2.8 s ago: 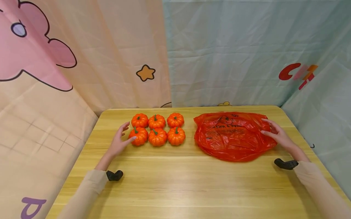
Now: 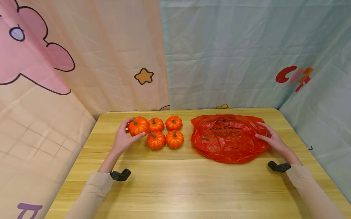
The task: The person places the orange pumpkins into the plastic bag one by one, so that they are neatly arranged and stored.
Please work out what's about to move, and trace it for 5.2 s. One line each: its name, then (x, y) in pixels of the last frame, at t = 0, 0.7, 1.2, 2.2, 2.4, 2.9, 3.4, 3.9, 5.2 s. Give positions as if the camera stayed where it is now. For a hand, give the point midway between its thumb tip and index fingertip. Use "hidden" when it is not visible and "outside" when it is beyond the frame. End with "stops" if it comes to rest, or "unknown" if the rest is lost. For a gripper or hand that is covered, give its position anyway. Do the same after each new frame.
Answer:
small orange pumpkin: (139, 127) (159, 121) (177, 120) (212, 121) (218, 120) (233, 122) (238, 123) (240, 124) (241, 126)
left hand: (136, 126) (158, 120) (177, 118) (213, 119) (219, 118) (235, 120) (241, 121) (243, 123) (239, 126)

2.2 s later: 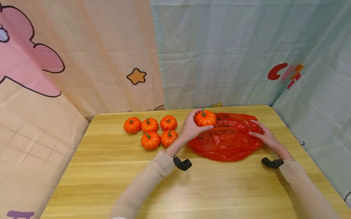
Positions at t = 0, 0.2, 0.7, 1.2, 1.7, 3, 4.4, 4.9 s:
small orange pumpkin: (206, 119) (211, 119) (227, 120) (232, 121) (234, 122) stops
left hand: (207, 117) (213, 117) (228, 118) (234, 119) (237, 121) (233, 124) (231, 118) (218, 118)

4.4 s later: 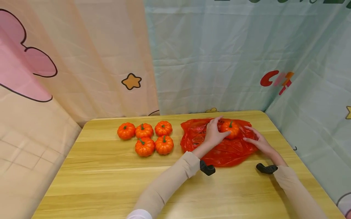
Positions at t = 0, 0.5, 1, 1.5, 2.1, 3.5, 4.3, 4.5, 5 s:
left hand: (226, 124) (213, 123) (190, 123) (161, 121) (132, 122) (125, 128) (124, 129) (124, 129) (121, 126)

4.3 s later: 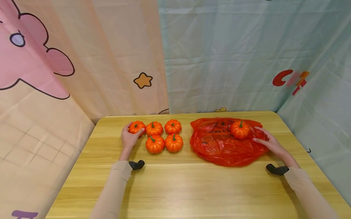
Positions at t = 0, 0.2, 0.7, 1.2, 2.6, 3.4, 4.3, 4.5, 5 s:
small orange pumpkin: (137, 128) (137, 129) (135, 126) (133, 121) (191, 121) (217, 127) (223, 127) stops
left hand: (135, 126) (135, 126) (132, 124) (131, 117) (191, 118) (218, 124) (224, 124) (223, 125) (224, 127)

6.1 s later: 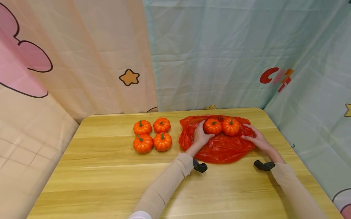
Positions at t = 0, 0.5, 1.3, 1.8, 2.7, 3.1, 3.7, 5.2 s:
left hand: (209, 127) (209, 126) (202, 121) (189, 121) (153, 123) (142, 129) (139, 138) (141, 142)

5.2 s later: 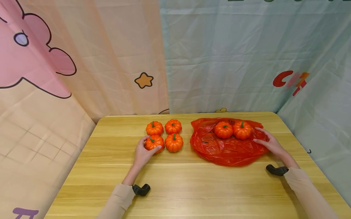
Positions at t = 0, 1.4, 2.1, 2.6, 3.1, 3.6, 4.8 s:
small orange pumpkin: (155, 144) (160, 136) (182, 133) (199, 135) (210, 134) (211, 130) (209, 130)
left hand: (153, 142) (161, 135) (182, 131) (199, 133) (212, 131) (212, 128) (210, 130)

